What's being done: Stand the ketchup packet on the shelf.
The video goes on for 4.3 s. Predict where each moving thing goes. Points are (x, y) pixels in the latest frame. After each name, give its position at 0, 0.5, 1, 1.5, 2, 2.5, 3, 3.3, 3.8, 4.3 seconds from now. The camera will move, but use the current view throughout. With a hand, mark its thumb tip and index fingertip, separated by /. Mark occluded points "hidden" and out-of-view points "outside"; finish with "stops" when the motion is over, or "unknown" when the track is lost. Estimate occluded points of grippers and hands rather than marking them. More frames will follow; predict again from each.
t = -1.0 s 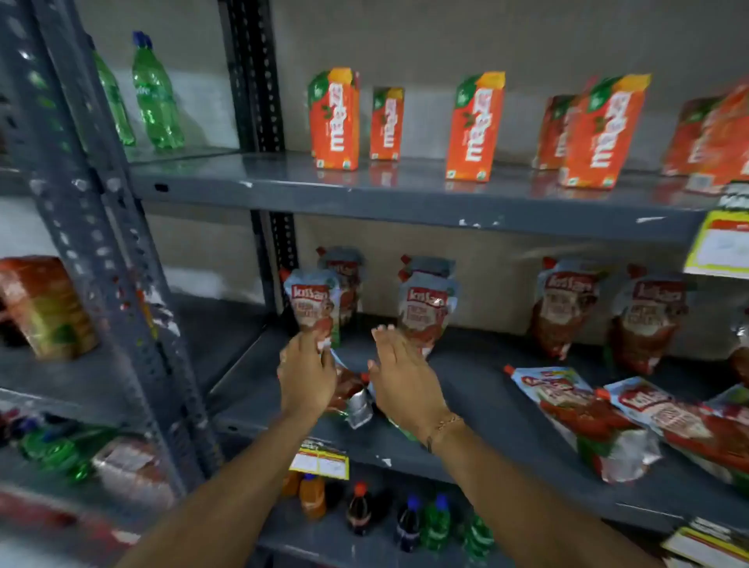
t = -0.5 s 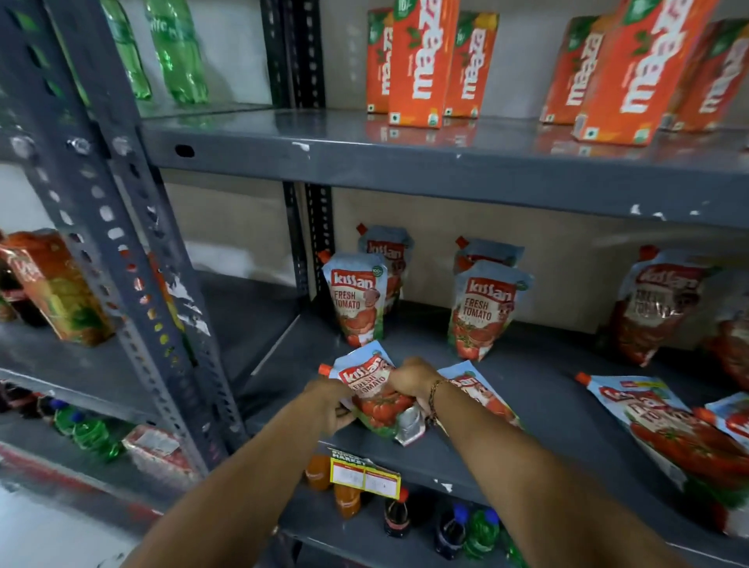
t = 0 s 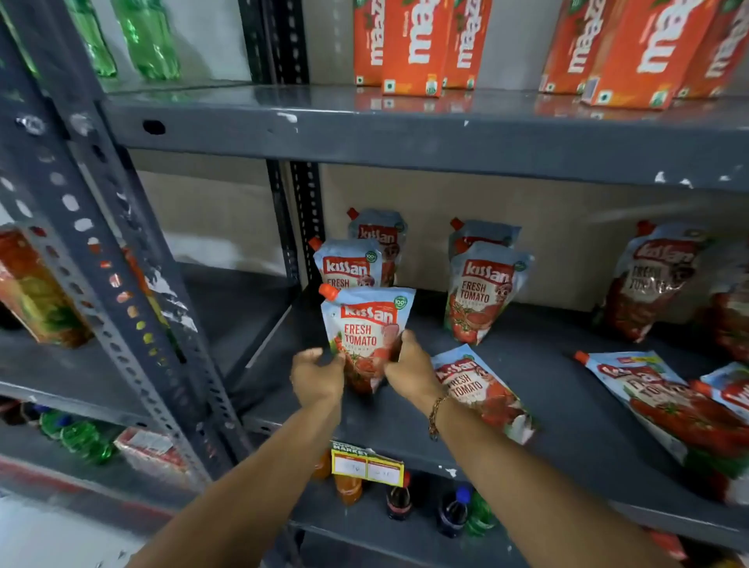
small Kissan ketchup pouch: (482, 392) (478, 395) (498, 343) (473, 352) stops
large Kissan ketchup pouch: (665, 413) (665, 413) (665, 413) (675, 421) (691, 343) (683, 354) (716, 363) stops
large Kissan ketchup pouch: (729, 392) (729, 392) (729, 392) (729, 392) (729, 392) outside outside outside outside outside
left hand: (339, 359)/(333, 363) (461, 393)/(459, 374) (488, 358)/(481, 351) (729, 403)/(686, 407) (693, 360)/(654, 330) (720, 389)/(700, 410) outside outside outside outside
right hand: (377, 360)/(386, 340) (481, 367)/(485, 365) (525, 367)/(528, 326) (697, 411)/(679, 407) (740, 353)/(722, 355) (744, 395)/(741, 375) outside outside outside outside

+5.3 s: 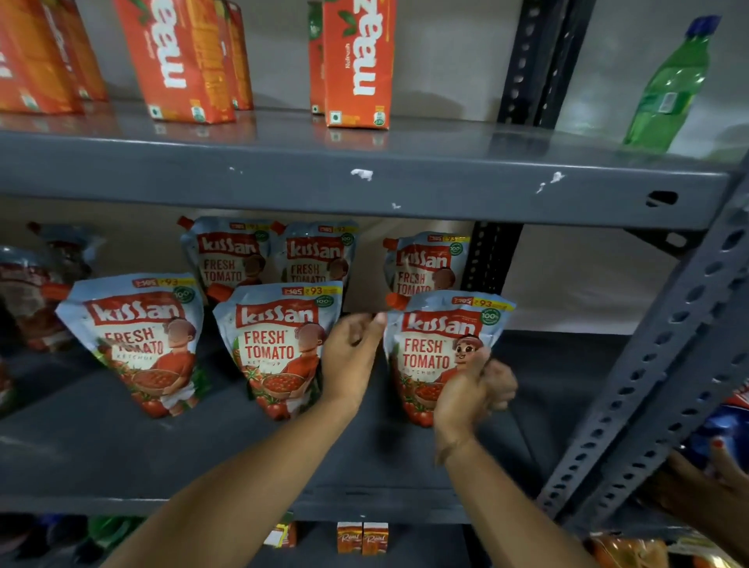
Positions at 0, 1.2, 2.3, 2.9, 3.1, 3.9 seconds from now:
large Kissan ketchup pouch: (140, 343) (142, 339) (211, 345) (238, 353) stops
large Kissan ketchup pouch: (277, 347) (313, 345) (324, 359) (324, 359) (324, 359) hidden
left hand: (381, 314)/(379, 320) (145, 346)/(171, 352) (67, 312)/(106, 327) outside outside outside
right hand: (480, 347)/(462, 354) (313, 374)/(302, 384) (220, 339)/(230, 351) outside outside outside

